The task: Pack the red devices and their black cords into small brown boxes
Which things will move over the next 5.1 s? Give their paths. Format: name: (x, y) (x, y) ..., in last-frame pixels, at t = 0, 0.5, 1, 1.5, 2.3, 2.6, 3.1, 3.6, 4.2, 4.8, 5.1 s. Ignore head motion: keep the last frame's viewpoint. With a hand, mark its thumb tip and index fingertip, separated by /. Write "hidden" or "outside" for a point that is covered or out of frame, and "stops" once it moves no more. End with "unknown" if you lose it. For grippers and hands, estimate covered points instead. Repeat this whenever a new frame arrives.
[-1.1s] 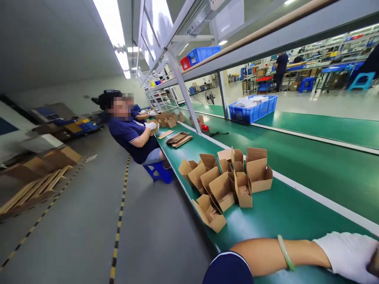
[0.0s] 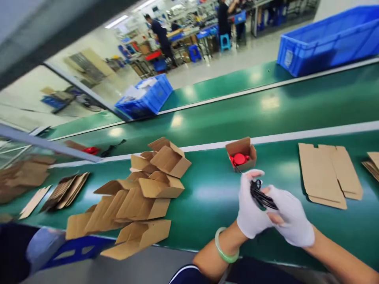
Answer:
black cord: (261, 197) (243, 188) (248, 180) (250, 192) (246, 185) (249, 180) (248, 165) (244, 159) (240, 152) (243, 153) (244, 155)
small brown box: (241, 155) (241, 155) (241, 155) (241, 155) (241, 155) (241, 155) (240, 153) (239, 154) (234, 151) (237, 151) (238, 152)
left hand: (288, 218)/(262, 176) (250, 188)/(244, 167) (250, 192)/(249, 160) (260, 205)/(259, 173) (250, 188)/(254, 176) (251, 184)/(254, 170) (245, 170)/(244, 169) (241, 169)/(243, 169) (235, 161)/(236, 162) (236, 167)/(236, 169) (237, 166)/(238, 168)
right hand: (269, 205)/(262, 198) (249, 199)/(249, 181) (252, 185)/(249, 177) (253, 188)/(242, 183) (247, 192)/(241, 175) (254, 184)/(247, 176) (255, 157)/(254, 158) unknown

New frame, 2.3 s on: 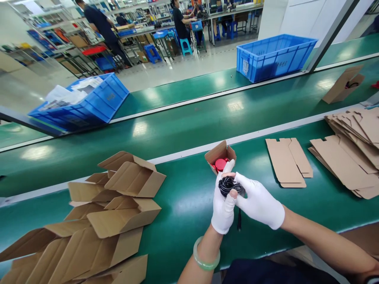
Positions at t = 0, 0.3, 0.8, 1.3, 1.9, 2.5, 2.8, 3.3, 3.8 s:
red device: (220, 165) (220, 165) (222, 162) (219, 164) (213, 159) (214, 160) (216, 161) (218, 163) hidden
black cord: (230, 186) (231, 180) (228, 166) (223, 160) (218, 153) (221, 155) (222, 156) (222, 163) hidden
small brown box: (220, 159) (220, 159) (218, 155) (217, 156) (212, 154) (215, 153) stops
left hand: (235, 190)/(236, 176) (235, 185)/(235, 170) (226, 170)/(224, 170) (222, 170)/(223, 171) (215, 164)/(215, 164) (216, 169)/(217, 172) (217, 168)/(218, 171) (216, 173)/(216, 169) (218, 172)/(218, 171)
right hand: (232, 193)/(223, 178) (236, 184)/(229, 177) (234, 157)/(232, 158) unknown

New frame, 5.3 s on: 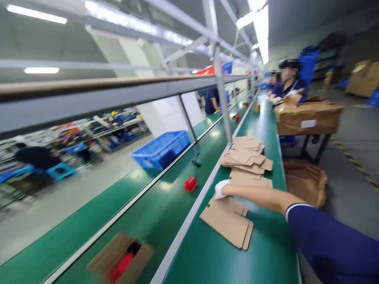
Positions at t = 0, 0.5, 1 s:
right hand: (216, 197)/(223, 193) (215, 201)/(214, 195) (210, 201)/(198, 197)

